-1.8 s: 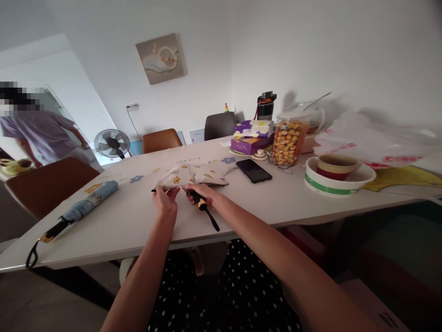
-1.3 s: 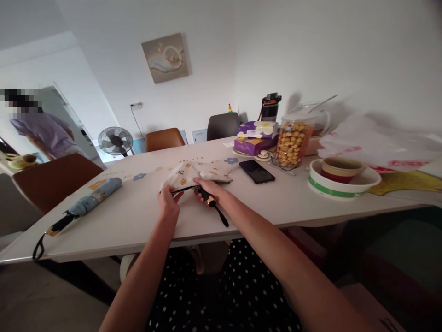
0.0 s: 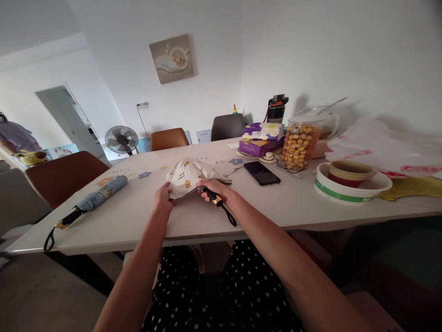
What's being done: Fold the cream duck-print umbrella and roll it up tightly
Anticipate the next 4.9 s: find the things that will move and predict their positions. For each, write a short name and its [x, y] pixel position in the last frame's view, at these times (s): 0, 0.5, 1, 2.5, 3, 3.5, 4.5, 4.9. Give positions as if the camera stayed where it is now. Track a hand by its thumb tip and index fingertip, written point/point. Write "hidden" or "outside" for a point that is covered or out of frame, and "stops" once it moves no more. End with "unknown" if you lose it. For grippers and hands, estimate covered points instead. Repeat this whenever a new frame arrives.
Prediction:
cream duck-print folding umbrella: [195, 177] [196, 176] [196, 176] [184, 179] [183, 176] [185, 177] [189, 170] [195, 177]
left hand: [173, 191]/[169, 181] [185, 175]/[184, 167] [186, 168]/[186, 166] unknown
right hand: [196, 185]/[200, 187] [195, 186]/[198, 188] [191, 189]/[198, 193] [188, 185]/[193, 195] [188, 188]/[191, 197] [190, 182]/[192, 191] [193, 173]/[195, 187] [187, 185]/[194, 192]

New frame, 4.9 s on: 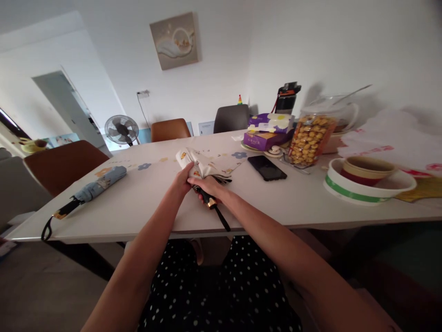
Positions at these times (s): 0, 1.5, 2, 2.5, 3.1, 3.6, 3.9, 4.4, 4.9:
left hand: [195, 162]/[197, 163] [227, 174]/[229, 168] [222, 163]/[221, 164] [181, 158]/[180, 159] [171, 173]/[169, 171] [172, 170]/[170, 170] [180, 177]/[179, 171] [175, 180]/[173, 172] unknown

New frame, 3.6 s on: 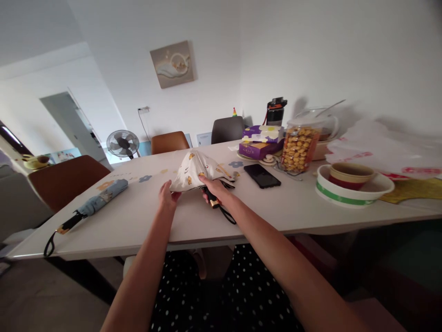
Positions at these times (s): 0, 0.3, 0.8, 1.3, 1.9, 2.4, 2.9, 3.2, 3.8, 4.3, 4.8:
cream duck-print folding umbrella: [198, 174] [197, 174] [197, 175] [198, 175] [192, 182] [194, 182] [196, 183] [198, 180] [205, 174] [200, 173] [194, 179]
left hand: [172, 181]/[170, 181] [180, 187]/[178, 182] [175, 190]/[174, 183] unknown
right hand: [200, 177]/[203, 186] [199, 175]/[202, 188] [201, 172]/[203, 185] [196, 175]/[199, 190] [189, 185]/[192, 198] [188, 186]/[193, 197] [192, 186]/[193, 196] [196, 189]/[194, 193] [198, 184]/[198, 190] [203, 176]/[204, 189] [199, 185]/[205, 197]

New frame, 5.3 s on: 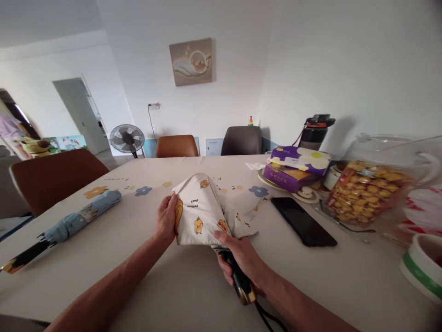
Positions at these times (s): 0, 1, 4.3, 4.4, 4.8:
cream duck-print folding umbrella: [207, 219] [215, 215] [226, 212] [224, 211] [230, 211]
left hand: [179, 195]/[179, 200] [182, 203]/[182, 198] [269, 198]/[274, 196] [265, 192]/[270, 190] [223, 181]/[225, 175]
right hand: [214, 231]/[222, 258] [220, 220]/[224, 247] [223, 228]/[222, 230] unknown

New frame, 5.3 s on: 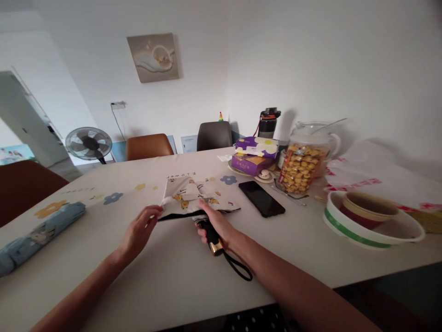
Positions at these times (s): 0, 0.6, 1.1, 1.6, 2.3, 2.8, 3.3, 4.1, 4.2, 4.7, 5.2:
cream duck-print folding umbrella: [193, 200] [187, 208] [188, 209] [198, 201] [200, 195] [199, 197] [196, 198] stops
left hand: [156, 217]/[160, 216] [166, 183]/[168, 193] [165, 188]/[166, 191] [200, 187]/[200, 193] [199, 178]/[204, 179] [199, 181]/[205, 184] [171, 172]/[180, 178] [179, 178]/[178, 178] [177, 177]/[177, 178] [176, 177]/[176, 178] [175, 180]/[175, 182]
right hand: [199, 200]/[199, 218] [188, 221]/[197, 227] [190, 217]/[195, 228] [192, 213]/[197, 221] [192, 208]/[191, 207] [193, 211]/[197, 214] [195, 210]/[196, 217] [197, 209]/[202, 220] stops

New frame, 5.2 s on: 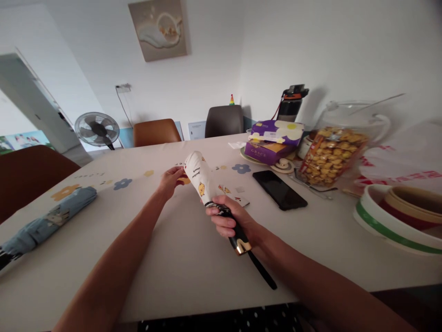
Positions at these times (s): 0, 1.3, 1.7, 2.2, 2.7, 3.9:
cream duck-print folding umbrella: [207, 187] [210, 193] [205, 192] [209, 196] stops
left hand: [186, 167]/[185, 170] [207, 169]/[208, 172] [204, 169]/[208, 167] [207, 172]/[203, 176] [243, 189]/[254, 187] [171, 189]/[174, 182]
right hand: [212, 198]/[218, 209] [203, 211]/[211, 216] [199, 208]/[204, 211] [203, 206]/[205, 212] [202, 208]/[206, 210] [200, 209]/[204, 212]

